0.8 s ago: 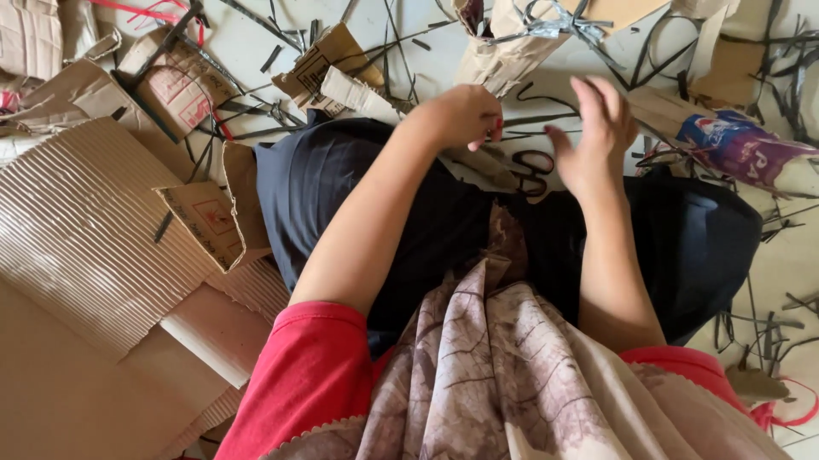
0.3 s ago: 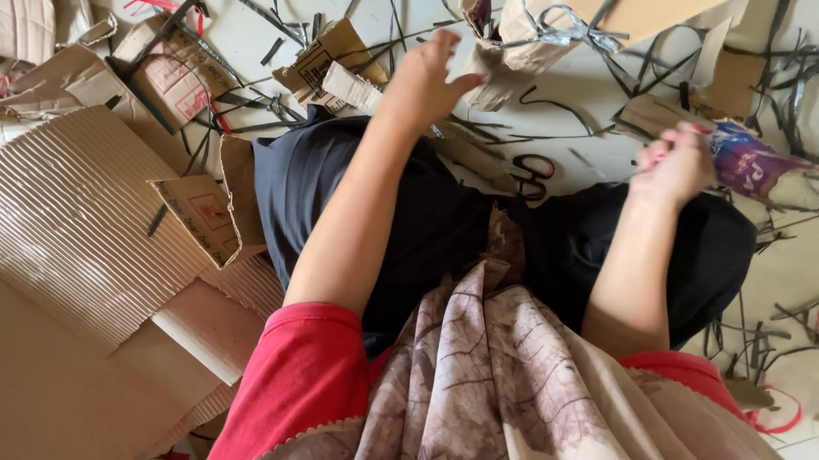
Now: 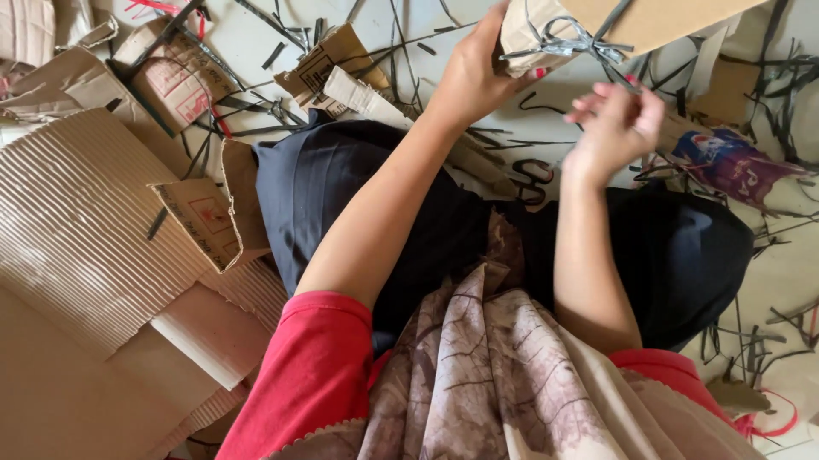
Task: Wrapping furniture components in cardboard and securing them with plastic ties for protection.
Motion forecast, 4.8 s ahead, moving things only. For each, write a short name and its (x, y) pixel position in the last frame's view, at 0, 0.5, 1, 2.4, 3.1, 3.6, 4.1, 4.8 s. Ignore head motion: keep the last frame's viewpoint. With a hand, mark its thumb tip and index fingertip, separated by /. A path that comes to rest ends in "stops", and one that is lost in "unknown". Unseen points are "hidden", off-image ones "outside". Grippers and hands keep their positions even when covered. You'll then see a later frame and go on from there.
cardboard-wrapped furniture piece: (548, 36) (547, 27) (546, 11) (536, 17) stops
black plastic tie: (550, 109) (553, 113) (439, 80) (504, 84) (500, 82) (497, 66) (484, 56) (494, 61)
left hand: (535, 76)/outside (482, 10)/outside (456, 50)/(473, 28) (499, 80)/(502, 73) (492, 88)/(495, 95) (447, 25)/(459, 30) outside (468, 62)/(474, 62)
right hand: (619, 89)/(627, 76) (604, 33)/(595, 23) (544, 76)/(546, 52) (518, 94)/(508, 89) (520, 105)/(513, 94) (528, 110)/(517, 108) (500, 119)/(488, 117) (532, 104)/(513, 90)

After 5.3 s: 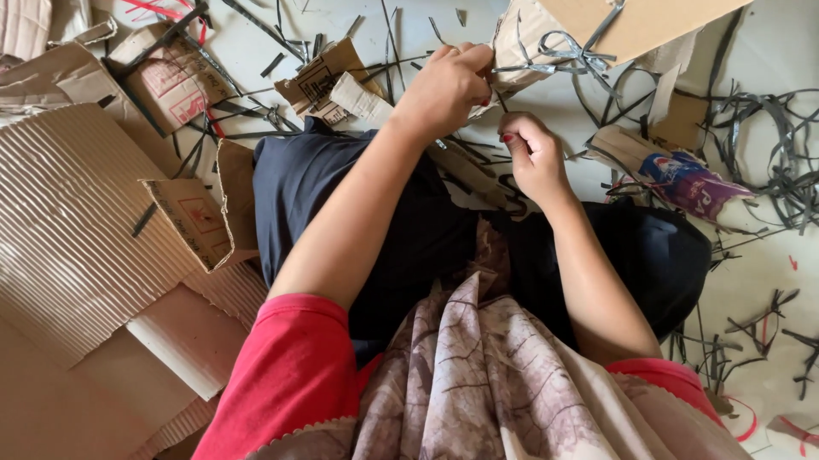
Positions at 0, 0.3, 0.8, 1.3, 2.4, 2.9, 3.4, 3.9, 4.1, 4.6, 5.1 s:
black plastic tie: (499, 97) (496, 105) (506, 93) (508, 93) (500, 77) (497, 92) (491, 86) (491, 85) (495, 96) (495, 104) (486, 97)
black-handled scissors: (509, 194) (509, 194) (509, 194) (509, 194) (509, 194) (509, 194) (509, 194) (509, 194) (509, 194) (509, 194) (548, 168)
left hand: (480, 93)/(480, 103) (477, 100)/(486, 102) (497, 100)/(495, 95) (495, 96)/(492, 97) (471, 71)/(479, 69) (481, 80)/(484, 98) (463, 49)/(463, 44) (451, 30)/(458, 25) (472, 88)/(477, 92) (490, 101)/(499, 111) (475, 99)/(481, 113)
right hand: (510, 139)/(503, 134) (497, 143)/(497, 144) (501, 122)/(511, 104) (503, 107)/(510, 96) (503, 106)/(499, 97) (498, 107)/(507, 94) (507, 113)/(506, 107) (514, 121)/(511, 116) (499, 135)/(499, 129) (502, 151)/(503, 154) (553, 187)/(575, 174)

